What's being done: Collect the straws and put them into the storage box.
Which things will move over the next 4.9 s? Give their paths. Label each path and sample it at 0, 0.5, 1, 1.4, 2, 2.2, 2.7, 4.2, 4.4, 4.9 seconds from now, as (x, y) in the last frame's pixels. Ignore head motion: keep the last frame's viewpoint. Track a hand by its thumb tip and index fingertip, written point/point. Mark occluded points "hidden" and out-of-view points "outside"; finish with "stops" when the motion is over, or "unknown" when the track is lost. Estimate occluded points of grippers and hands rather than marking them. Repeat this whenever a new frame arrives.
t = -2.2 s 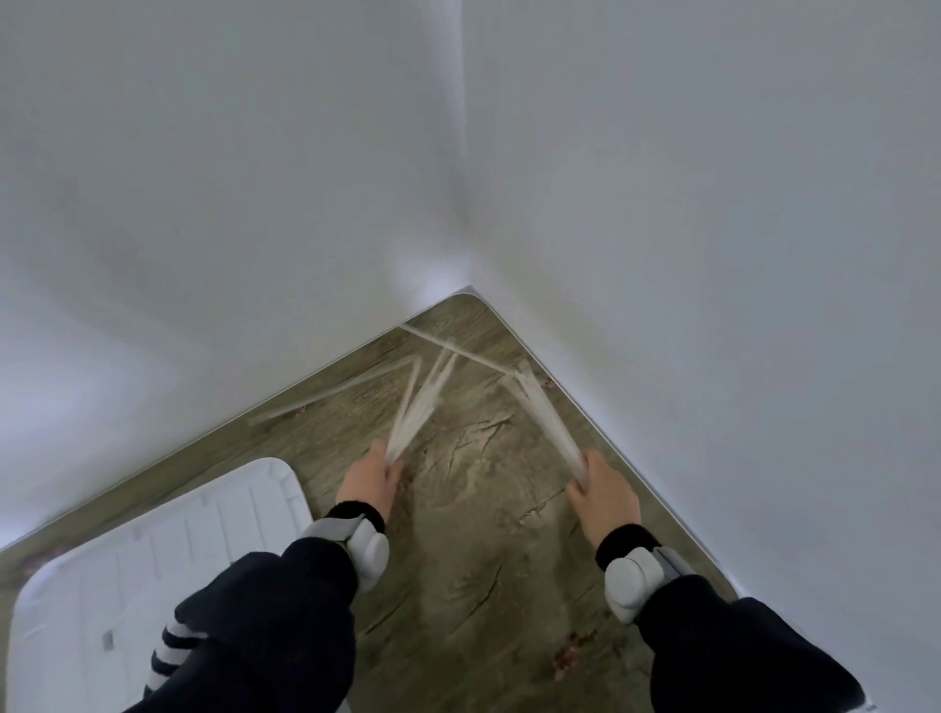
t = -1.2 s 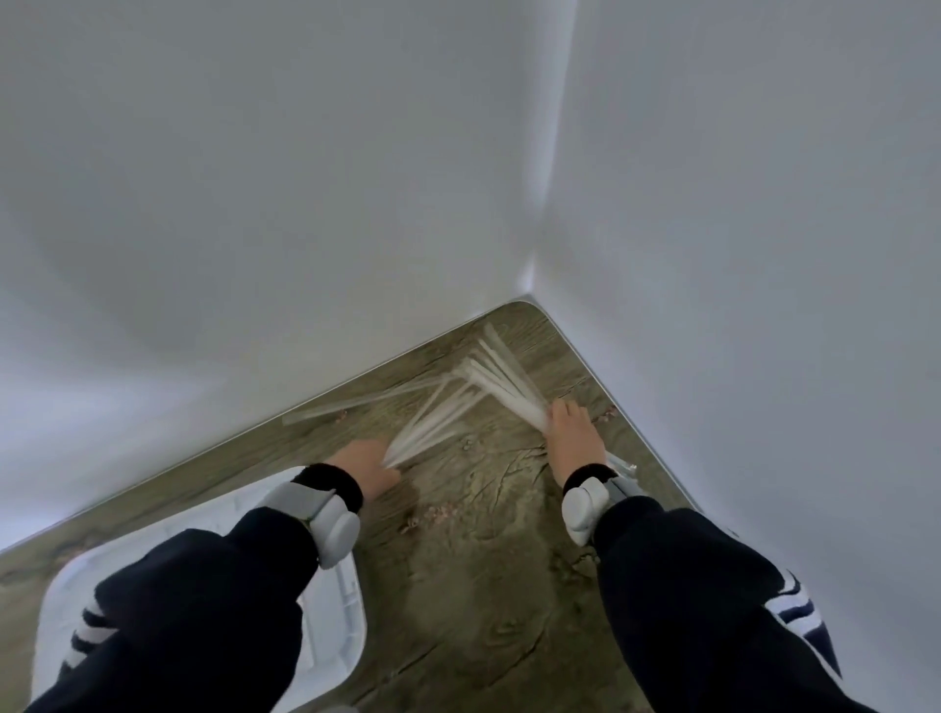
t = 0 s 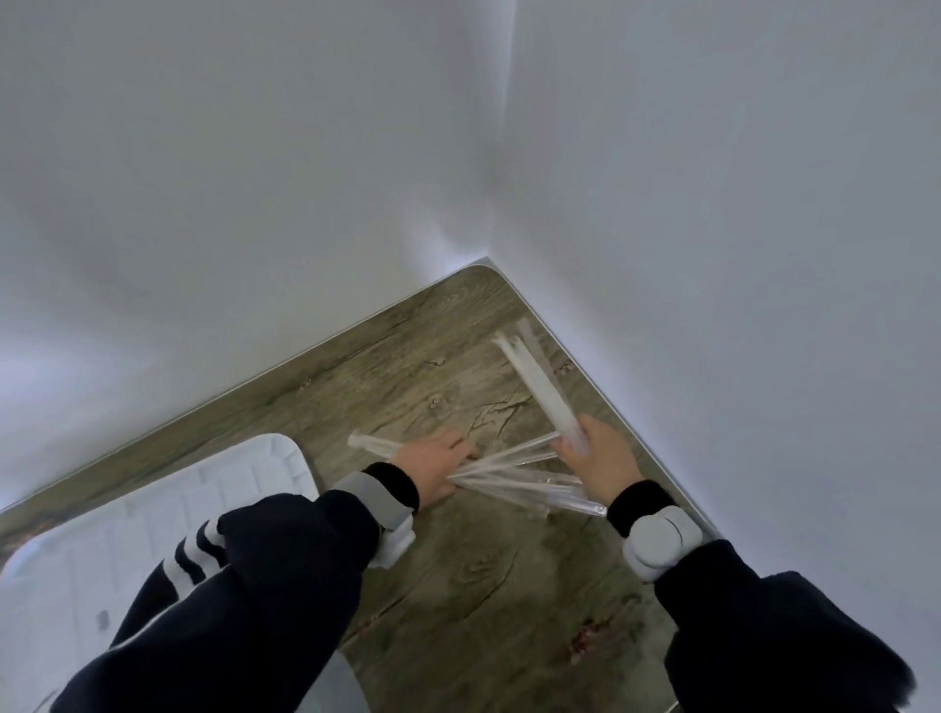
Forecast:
bundle of clear wrapped straws: (550, 400) (480, 455) (492, 480) (487, 485) (516, 493) (517, 497) (526, 499) (532, 515) (533, 533) (521, 538)
left hand: (460, 475)/(477, 444) (370, 503)/(354, 408) (384, 496)/(384, 424) (424, 520)/(432, 425) (433, 512)/(436, 460) (431, 530)/(441, 453) (418, 524)/(426, 448) (456, 559)/(463, 475) (460, 547)/(463, 508) (455, 540)/(446, 526)
right hand: (549, 436)/(567, 440) (483, 464)/(483, 434) (499, 511)/(494, 447) (502, 495)/(484, 458) (550, 531)/(565, 486) (522, 521)/(541, 465) (623, 489)/(640, 479) (565, 534)/(558, 484) (559, 541)/(553, 498) (551, 542)/(547, 521)

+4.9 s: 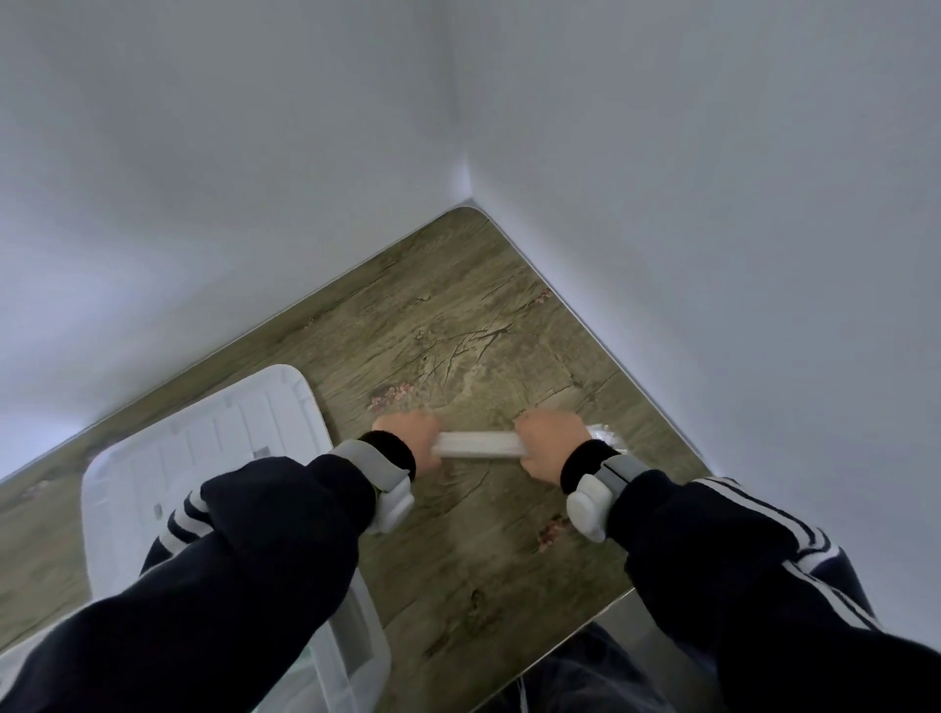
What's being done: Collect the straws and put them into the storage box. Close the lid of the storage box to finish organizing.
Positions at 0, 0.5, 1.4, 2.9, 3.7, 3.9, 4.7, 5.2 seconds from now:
bundle of clear wrapped straws: (493, 444) (437, 412) (91, 702) outside outside stops
stack of plastic cups with green print: (277, 609) (277, 609) (277, 609) (277, 609) (204, 654) (269, 683) (304, 644) (304, 644)
left hand: (435, 447)/(428, 438) (373, 436)/(367, 424) outside outside outside outside outside (23, 566)/(58, 554)
right hand: (522, 449)/(522, 434) (473, 414)/(471, 395) (122, 710)/(126, 678) outside outside/(143, 670) (257, 709)/(183, 695) (183, 551)/(171, 540) (278, 436)/(306, 415)

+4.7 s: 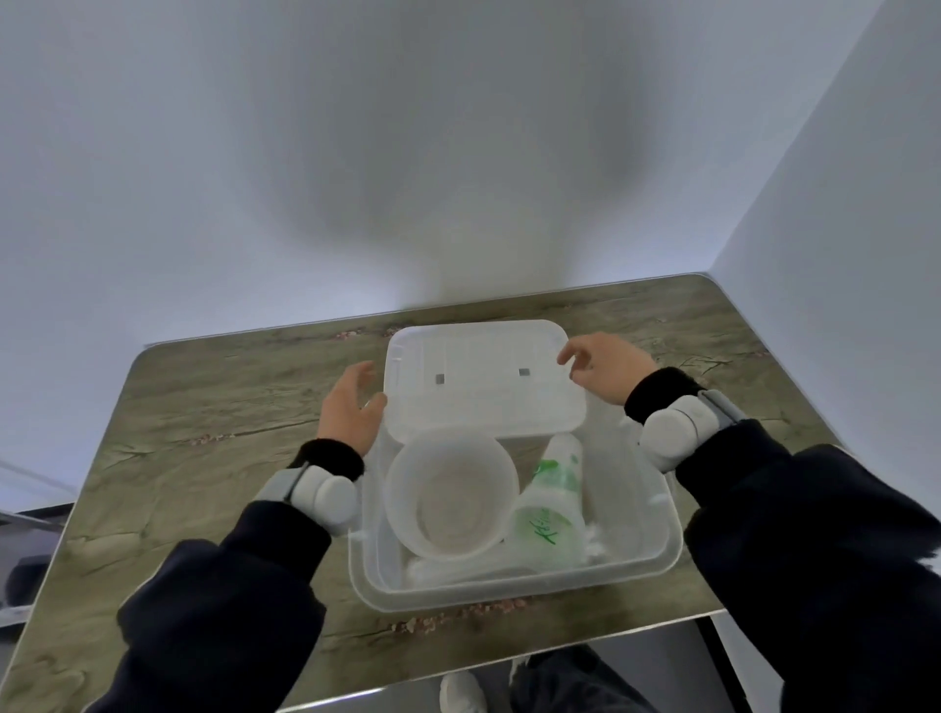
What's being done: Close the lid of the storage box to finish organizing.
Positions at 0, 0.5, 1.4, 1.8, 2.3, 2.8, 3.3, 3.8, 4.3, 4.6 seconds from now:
white box lid with grey handle: (482, 379) (482, 379) (480, 299) (477, 262) (487, 403) (506, 464) (506, 481) stops
left hand: (379, 395)/(374, 365) (381, 363)/(390, 370) (372, 295)/(372, 314) (291, 252)/(326, 281) (343, 401)/(334, 372) (371, 481)/(358, 447) (369, 506)/(356, 472) (380, 435)/(349, 392) (392, 437)/(369, 391) (384, 466)/(358, 466)
right hand: (577, 368)/(558, 363) (575, 354)/(584, 354) (582, 283)/(579, 284) (671, 226)/(637, 250) (637, 358)/(631, 360) (635, 439)/(655, 407) (633, 456)/(654, 420) (610, 415)/(609, 370) (602, 403)/(597, 364) (608, 432)/(615, 447)

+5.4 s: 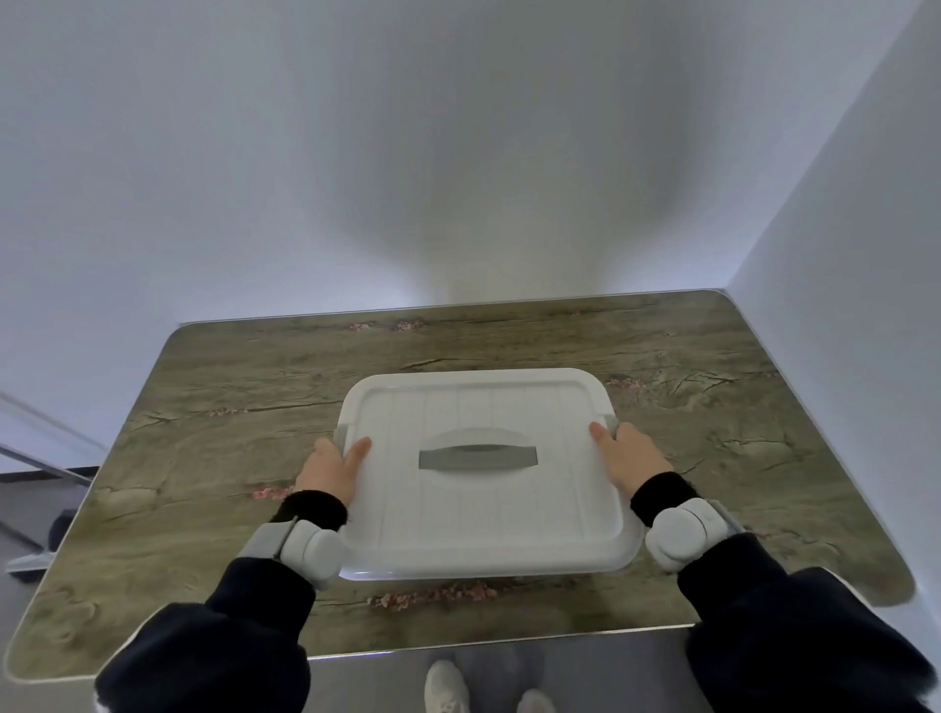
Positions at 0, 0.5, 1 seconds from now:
white box lid with grey handle: (481, 466) (482, 444) (469, 352)
clear plastic storage box: (482, 509) (486, 487) (475, 401)
left hand: (364, 435)/(338, 455) (368, 442)/(352, 439) (363, 349)/(348, 338)
right hand: (595, 419)/(608, 437) (586, 425)/(606, 423) (563, 324)/(575, 324)

